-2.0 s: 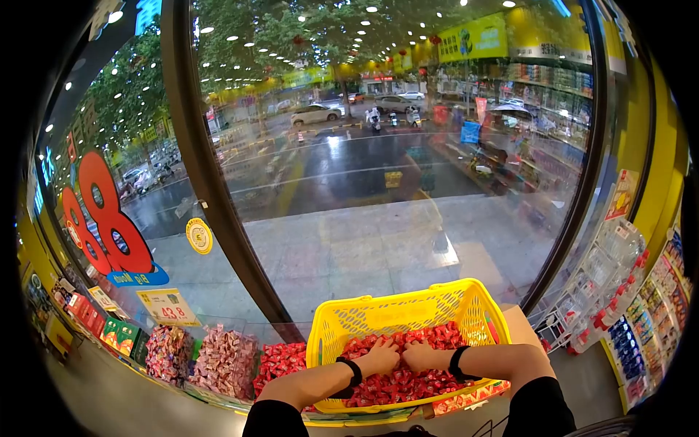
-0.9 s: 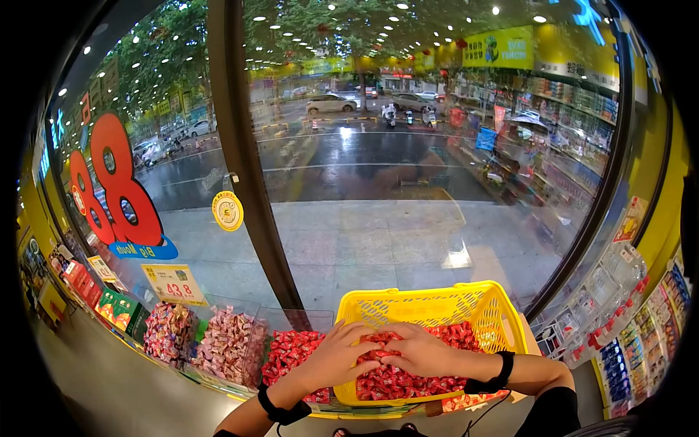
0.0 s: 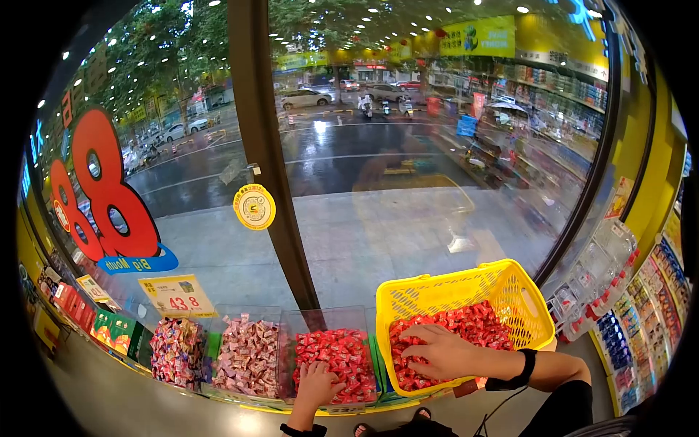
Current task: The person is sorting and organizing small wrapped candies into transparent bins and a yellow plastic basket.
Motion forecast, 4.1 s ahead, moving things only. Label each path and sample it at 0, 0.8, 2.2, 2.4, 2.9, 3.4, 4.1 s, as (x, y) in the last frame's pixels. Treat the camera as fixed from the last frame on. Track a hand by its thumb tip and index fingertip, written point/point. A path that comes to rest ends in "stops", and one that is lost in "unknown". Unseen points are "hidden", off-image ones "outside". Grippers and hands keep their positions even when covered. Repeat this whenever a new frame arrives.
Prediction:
red wrapped candy: hidden hidden hidden (438, 324) (428, 332) (393, 354) hidden
left hand: (343, 386)/(335, 381) (464, 336)/(456, 325) (464, 327)/(462, 315) (451, 332)/(449, 318) (428, 347)/(423, 337) (382, 352)/(377, 347) (360, 349)/(354, 340)
right hand: (412, 368)/(405, 356) (464, 328)/(459, 319) (459, 337)/(457, 334) (448, 335)/(444, 330) (437, 345)/(427, 337) (407, 357)/(404, 350) (464, 346)/(465, 335)

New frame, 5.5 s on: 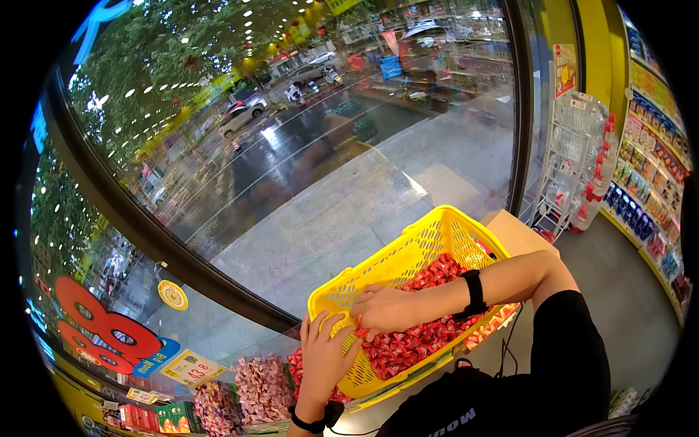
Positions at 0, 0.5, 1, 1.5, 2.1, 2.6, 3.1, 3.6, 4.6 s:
left hand: (360, 342)/(353, 335) (305, 371)/(299, 370) (320, 377)/(314, 374) (385, 303)/(380, 279) (405, 330)/(406, 310) (407, 331)/(407, 320) (415, 333)/(415, 318) (408, 324)/(408, 315) (310, 387)/(304, 391)
right hand: (372, 341)/(367, 327) (361, 351)/(348, 343) (375, 343)/(364, 334) (401, 301)/(393, 288) (430, 309)/(424, 300) (427, 306)/(424, 303) (438, 306)/(432, 300) (425, 326)/(417, 321) (393, 386)/(356, 373)

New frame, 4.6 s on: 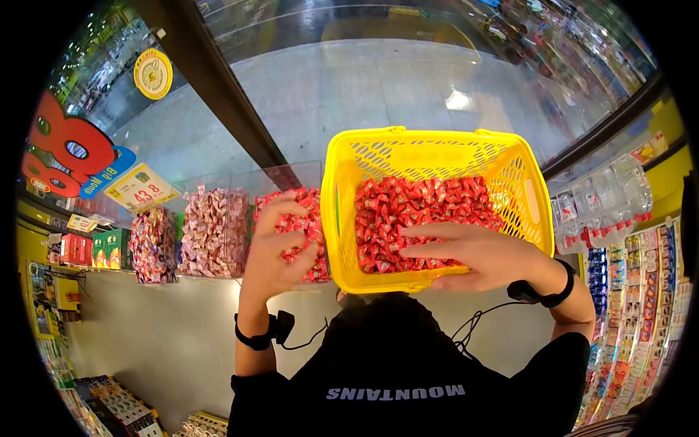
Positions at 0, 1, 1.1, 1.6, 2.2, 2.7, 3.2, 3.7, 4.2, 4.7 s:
red wrapped candy: hidden hidden hidden hidden (414, 236) (421, 239) (372, 225) hidden hidden hidden
left hand: (311, 247)/(300, 251) (326, 233)/(328, 216) (347, 232)/(351, 217) (372, 246)/(372, 234) (410, 251)/(401, 229) (413, 245)/(414, 232) (359, 228)/(350, 222) (297, 235)/(290, 224) (490, 176)/(500, 161) (430, 228)/(429, 217)
right hand: (439, 288)/(403, 252) (435, 220)/(422, 200) (425, 215)/(414, 200) (422, 210)/(418, 205) (425, 245)/(421, 226) (430, 253)/(435, 240) (421, 246)/(419, 232) (487, 234)/(487, 219) (531, 219)/(533, 205) (463, 213)/(461, 207)

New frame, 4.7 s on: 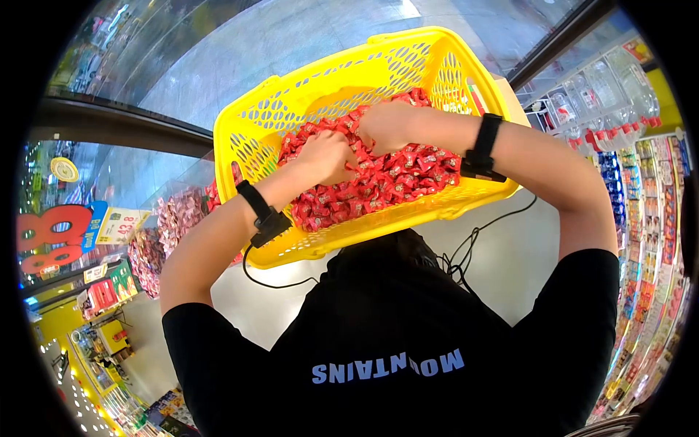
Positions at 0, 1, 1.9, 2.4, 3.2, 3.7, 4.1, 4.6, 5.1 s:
red wrapped candy: (362, 154) (321, 144) hidden hidden hidden hidden hidden hidden hidden
left hand: (347, 180)/(348, 166) (319, 160)/(309, 146) (228, 224)/(225, 215) (231, 238)/(226, 228) (390, 136)/(395, 118) (348, 165)/(350, 150) (341, 166)/(345, 157) (277, 167)/(272, 159) (236, 229)/(230, 226)
right hand: (378, 154)/(378, 147) (331, 149)/(329, 139) (389, 182)/(387, 171) (388, 197)/(384, 185) (457, 152)/(460, 133) (436, 158)/(442, 142) (416, 167)/(425, 154) (429, 162)/(435, 147) (434, 169)/(434, 159)

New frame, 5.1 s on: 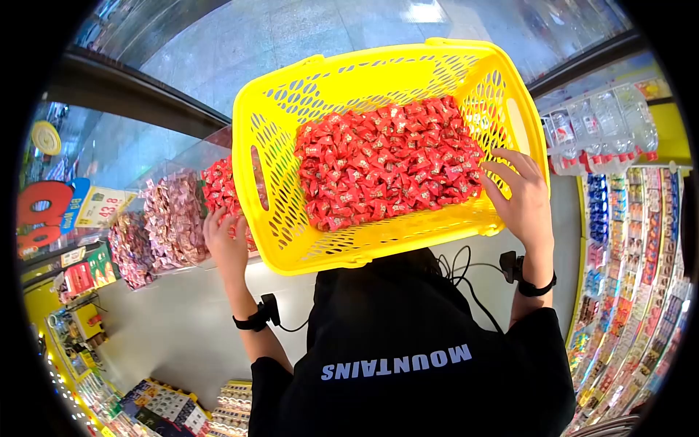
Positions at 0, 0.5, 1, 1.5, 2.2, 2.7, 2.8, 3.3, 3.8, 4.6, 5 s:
pale pink wrapped candy: hidden hidden hidden (395, 166) (283, 243) (179, 258) hidden hidden hidden hidden hidden
red wrapped candy: hidden hidden hidden hidden hidden hidden hidden hidden hidden (290, 183) (273, 243)
left hand: (240, 221)/(234, 216) (259, 223)/(251, 216) (255, 224)/(246, 217) (260, 227)/(252, 220) (286, 250)/(274, 236) (181, 270)/(177, 268) (172, 269)/(169, 270) (197, 242)/(180, 239) (260, 226)/(247, 213) (238, 229)/(229, 219) (285, 250)/(268, 230)
right hand: (488, 179)/(490, 168) (405, 185)/(404, 167) (379, 180)/(393, 162) (396, 169)/(401, 163) (295, 248)/(283, 238) (338, 266)/(326, 258) (342, 261)/(332, 253) (347, 247)/(335, 237) (333, 186)/(318, 167) (296, 186)/(295, 177) (275, 249)/(278, 237)

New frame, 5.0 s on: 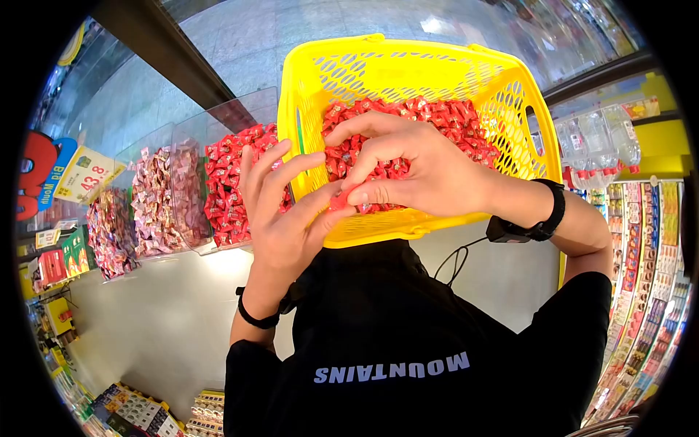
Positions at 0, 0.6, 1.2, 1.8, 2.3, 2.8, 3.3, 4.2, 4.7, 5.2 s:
red wrapped candy: (342, 200) (241, 192) hidden hidden hidden hidden hidden hidden hidden hidden
red wrapped candy: hidden hidden hidden (362, 169) (382, 212) hidden hidden hidden hidden hidden
left hand: (349, 213)/(331, 186) (239, 202)/(233, 205) (275, 205)/(264, 208) (363, 207)/(346, 167) (380, 222)/(369, 205) (256, 195)/(250, 190) (304, 141)/(310, 102) (444, 169)/(456, 134) (423, 162)/(429, 142) (460, 154)/(457, 149)
right hand: (356, 202)/(358, 189) (407, 163)/(396, 143) (391, 174)/(389, 160) (379, 189)/(382, 162) (401, 227)/(404, 208) (491, 173)/(497, 163) (527, 157)/(531, 147) (542, 163)/(548, 147) (550, 167)/(557, 151) (542, 163)/(548, 149)

